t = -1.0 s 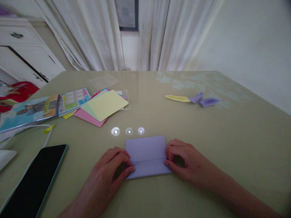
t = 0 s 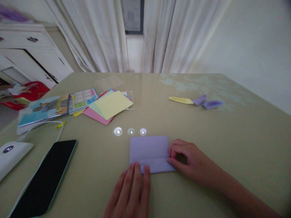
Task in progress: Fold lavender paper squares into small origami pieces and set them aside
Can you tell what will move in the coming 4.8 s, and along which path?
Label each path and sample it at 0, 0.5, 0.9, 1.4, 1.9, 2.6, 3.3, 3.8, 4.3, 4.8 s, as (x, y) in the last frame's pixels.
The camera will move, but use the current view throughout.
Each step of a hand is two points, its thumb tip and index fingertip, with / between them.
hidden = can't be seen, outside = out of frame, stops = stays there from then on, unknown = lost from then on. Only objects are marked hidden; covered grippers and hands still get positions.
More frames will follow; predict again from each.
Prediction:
lavender paper square: (151, 155) (149, 154) (150, 155) (150, 154) (149, 153) (153, 173) (152, 175) (152, 172) (153, 165) (154, 166)
left hand: (137, 190)/(151, 170) (145, 190)/(156, 170) (151, 192)/(161, 171) (136, 195)/(150, 174) (141, 193)/(151, 173) (136, 176)/(143, 171) (138, 191)/(147, 181) (141, 190)/(145, 167) (150, 183)/(148, 161) (146, 163)/(142, 167)
right hand: (168, 158)/(173, 162) (168, 159)/(175, 163) (181, 165)/(173, 163) (168, 216)/(172, 173) (177, 196)/(167, 172) (154, 213)/(150, 184) (163, 203)/(158, 179) (164, 197)/(159, 171) (166, 188)/(160, 169) (168, 176)/(167, 178)

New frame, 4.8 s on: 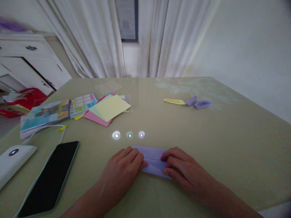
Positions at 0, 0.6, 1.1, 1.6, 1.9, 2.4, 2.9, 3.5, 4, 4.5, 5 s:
left hand: (145, 160)/(141, 164) (144, 159)/(142, 161) (144, 158)/(142, 161) (147, 183)/(147, 166) (151, 188)/(148, 167) (154, 189)/(149, 165) (156, 198)/(151, 165) (154, 195)/(151, 164) (146, 189)/(152, 165) (140, 191)/(146, 164) (143, 181)/(151, 173)
right hand: (165, 169)/(164, 171) (162, 159)/(165, 162) (163, 160)/(165, 162) (164, 166)/(157, 162) (168, 166)/(155, 162) (165, 171)/(154, 163) (166, 173)/(153, 164) (166, 169)/(154, 161) (154, 194)/(149, 168) (163, 200)/(160, 171) (162, 200)/(159, 169)

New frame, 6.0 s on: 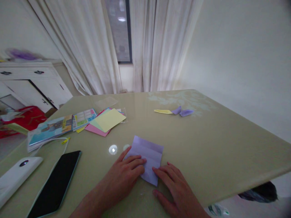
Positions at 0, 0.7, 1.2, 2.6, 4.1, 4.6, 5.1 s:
lavender paper square: (145, 158) (138, 153) (140, 153) (140, 154) (147, 156) (149, 157) (152, 168)
left hand: (139, 171)/(144, 173) (140, 173)/(142, 172) (135, 173)/(137, 175) (136, 174)/(136, 177) (125, 186)/(143, 174) (126, 183)/(135, 163) (149, 195)/(148, 188)
right hand: (158, 189)/(153, 170) (147, 173)/(144, 168) (147, 177)/(144, 175) (148, 195)/(145, 179) (149, 199)/(146, 178) (156, 196)/(151, 180) outside/(154, 198)

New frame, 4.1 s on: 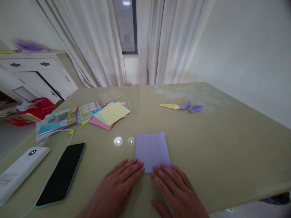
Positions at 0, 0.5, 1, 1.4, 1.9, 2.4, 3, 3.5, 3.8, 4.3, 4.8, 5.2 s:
lavender paper square: (152, 153) (154, 154) (157, 165) (157, 166) (155, 140) (150, 130) (149, 131) (150, 130) (150, 130) (150, 130) (150, 130) (146, 132)
left hand: (129, 181)/(147, 171) (130, 178)/(139, 159) (153, 194)/(152, 186) (150, 193)/(152, 189) (147, 158)/(150, 159) (143, 151)/(148, 149) (145, 151)/(149, 147) (145, 151)/(150, 147) (145, 153)/(149, 149) (144, 152)/(151, 147) (145, 153)/(151, 148) (137, 143)/(138, 143)
right hand: (153, 197)/(150, 176) (160, 194)/(155, 177) outside/(158, 196) (162, 197)/(155, 196) (154, 170)/(154, 161) (153, 147)/(152, 147) (153, 144)/(153, 143) (152, 143)/(153, 142) (152, 143)/(154, 143) (155, 142)/(154, 141) (163, 144)/(153, 141) (161, 140)/(157, 138)

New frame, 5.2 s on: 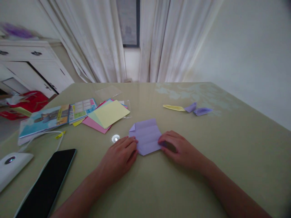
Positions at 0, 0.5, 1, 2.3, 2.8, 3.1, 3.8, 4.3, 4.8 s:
lavender paper square: (147, 136) (143, 136) (151, 139) (151, 139) (151, 139) (151, 140) (150, 140) (150, 141) (147, 142)
left hand: (136, 149)/(138, 149) (140, 153)/(147, 151) (145, 156)/(149, 157) (145, 154)/(144, 155) (144, 153)/(145, 154) (145, 154)/(145, 154) (146, 154)/(146, 153) (140, 159)/(147, 160) (149, 162)/(153, 158)
right hand: (163, 147)/(159, 144) (160, 153)/(154, 147) (155, 162)/(153, 159) (156, 168)/(153, 166) (156, 167)/(151, 163) (155, 167)/(152, 164) (154, 170)/(152, 164) (159, 163)/(153, 155) (160, 165)/(153, 153)

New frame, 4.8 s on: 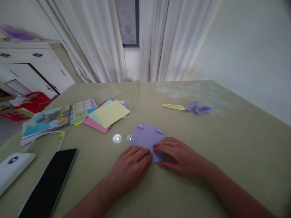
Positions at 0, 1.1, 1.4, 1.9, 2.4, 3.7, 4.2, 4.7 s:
left hand: (149, 161)/(153, 157) (147, 163)/(150, 162) (148, 168)/(151, 166) (149, 167)/(148, 167) (150, 169)/(150, 168) (150, 171)/(154, 167) (147, 171)/(154, 165) (148, 173)/(154, 165)
right hand: (161, 164)/(154, 152) (157, 163)/(155, 162) (157, 161)/(156, 163) (156, 158)/(156, 159) (157, 158)/(157, 158) (156, 157)/(156, 157) (157, 159)/(157, 156) (158, 159)/(157, 156)

